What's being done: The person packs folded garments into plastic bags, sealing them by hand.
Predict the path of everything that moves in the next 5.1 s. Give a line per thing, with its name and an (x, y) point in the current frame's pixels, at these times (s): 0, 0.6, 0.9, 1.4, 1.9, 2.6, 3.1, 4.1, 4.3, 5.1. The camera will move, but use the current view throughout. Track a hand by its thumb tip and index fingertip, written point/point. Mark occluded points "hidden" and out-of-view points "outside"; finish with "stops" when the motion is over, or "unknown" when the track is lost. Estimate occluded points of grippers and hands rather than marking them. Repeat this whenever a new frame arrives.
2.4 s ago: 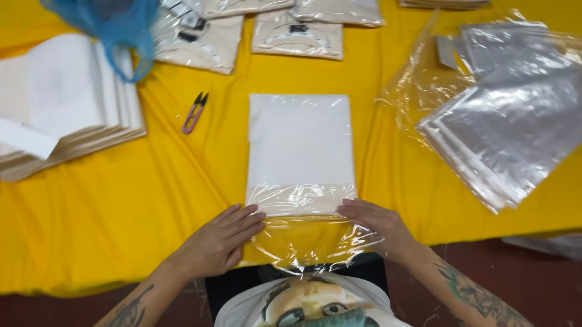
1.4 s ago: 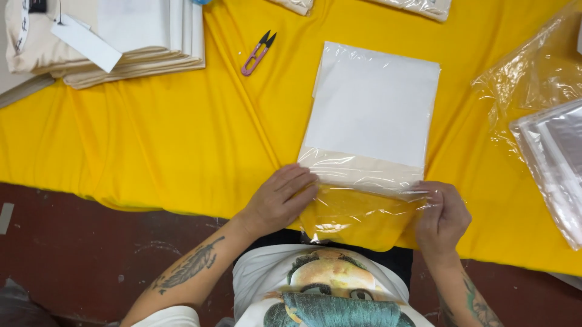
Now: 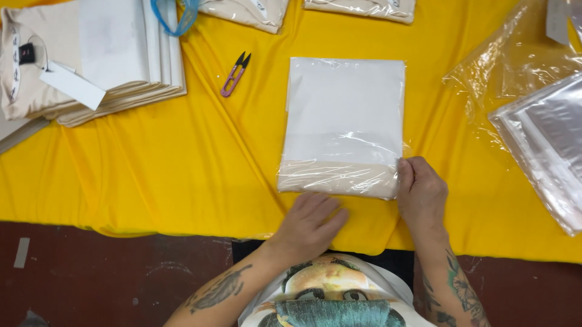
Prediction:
folded cream shirt in clear plastic bag: (344, 127) (353, 124) (354, 123) (362, 120) (367, 118) (366, 119) (368, 116) (366, 117) (366, 118) (369, 113)
left hand: (337, 217)/(342, 210) (296, 127)/(287, 110) (296, 127)/(298, 122) (302, 109)/(301, 101) (355, 190)/(366, 161) (358, 191)/(369, 163) (360, 193)/(370, 165) (361, 199)/(368, 166) (363, 191)/(368, 158) (316, 108)/(317, 102)
right hand: (406, 161)/(405, 169) (409, 162)/(408, 166) (411, 161)/(409, 166) (416, 160)/(415, 163) (416, 164)/(416, 165) (366, 121)/(370, 123) (360, 119)/(372, 115) (353, 85)/(358, 91) (344, 114)/(357, 112) (337, 133)/(351, 107)

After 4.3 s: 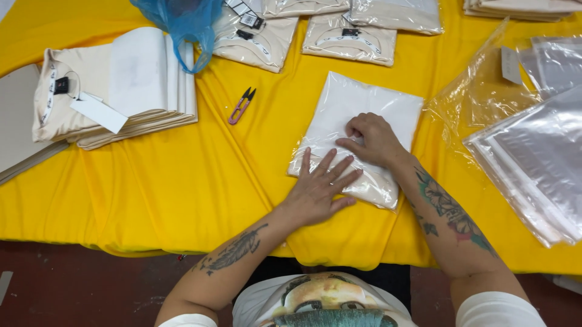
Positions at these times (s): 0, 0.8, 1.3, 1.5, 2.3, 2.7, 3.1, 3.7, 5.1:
folded cream shirt in clear plastic bag: (357, 139) (356, 136) (359, 146) (361, 146) (362, 154) (365, 152) (363, 149) (364, 150) (370, 141)
left hand: (357, 202)/(360, 173) (313, 132)/(314, 127) (316, 135)/(319, 133) (312, 134)/(313, 130) (316, 157)/(322, 155) (317, 162)/(323, 158) (317, 154)/(322, 152) (316, 172)/(322, 170) (359, 174)/(351, 151)
right hand: (338, 136)/(350, 135) (332, 152)/(344, 130) (336, 173)/(340, 146) (346, 147)/(353, 151) (395, 177)/(402, 153) (408, 158)/(409, 161) (401, 193)/(414, 153) (423, 176)/(420, 178) (385, 177)/(389, 160)

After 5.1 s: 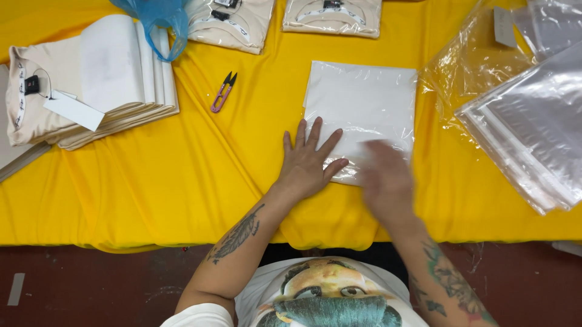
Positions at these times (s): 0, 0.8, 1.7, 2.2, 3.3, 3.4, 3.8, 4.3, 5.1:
folded cream shirt in clear plastic bag: (358, 124) (345, 88) outside stops
stack of folded cream shirts: (95, 86) (95, 86) (95, 86) (90, 91) (92, 91) (97, 91) (122, 128) (147, 149) (157, 147)
folded cream shirt with white paper and tag: (77, 80) (77, 80) (77, 80) (66, 82) (69, 84) (76, 85) (95, 123) (124, 148) (156, 150)
left hand: (345, 159)/(337, 135) (294, 143)/(303, 118) (304, 98)/(305, 85) (115, 118)/(117, 97) (22, 122)/(42, 126) (24, 120)/(42, 127) (48, 165)/(61, 169) (80, 171)/(69, 172) (102, 178)/(94, 166)
right hand: (371, 161)/(375, 143) (402, 85)/(416, 55) (345, 101)/(343, 93) (359, 146)/(355, 136) (153, 84)/(160, 85) (161, 89)/(171, 86) (198, 127)/(210, 117) (215, 126)/(218, 114) (214, 153)/(235, 96)

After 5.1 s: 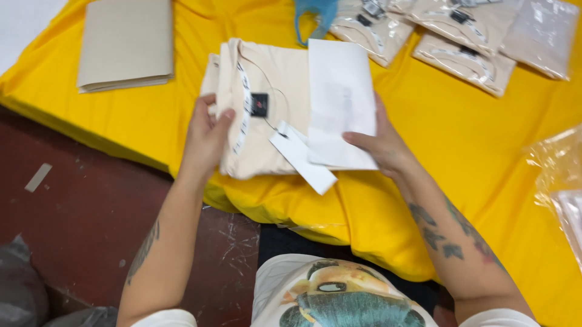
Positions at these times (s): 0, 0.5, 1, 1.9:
folded cream shirt with white paper and tag: (298, 109) (439, 183) (452, 184) (440, 181)
left hand: (230, 113)/(223, 100) (372, 175)/(369, 169) (415, 209)/(423, 204) (363, 125)/(369, 127)
right hand: (338, 133)/(371, 90) (473, 210)/(471, 186) (449, 205)/(444, 185) (405, 207)/(422, 173)

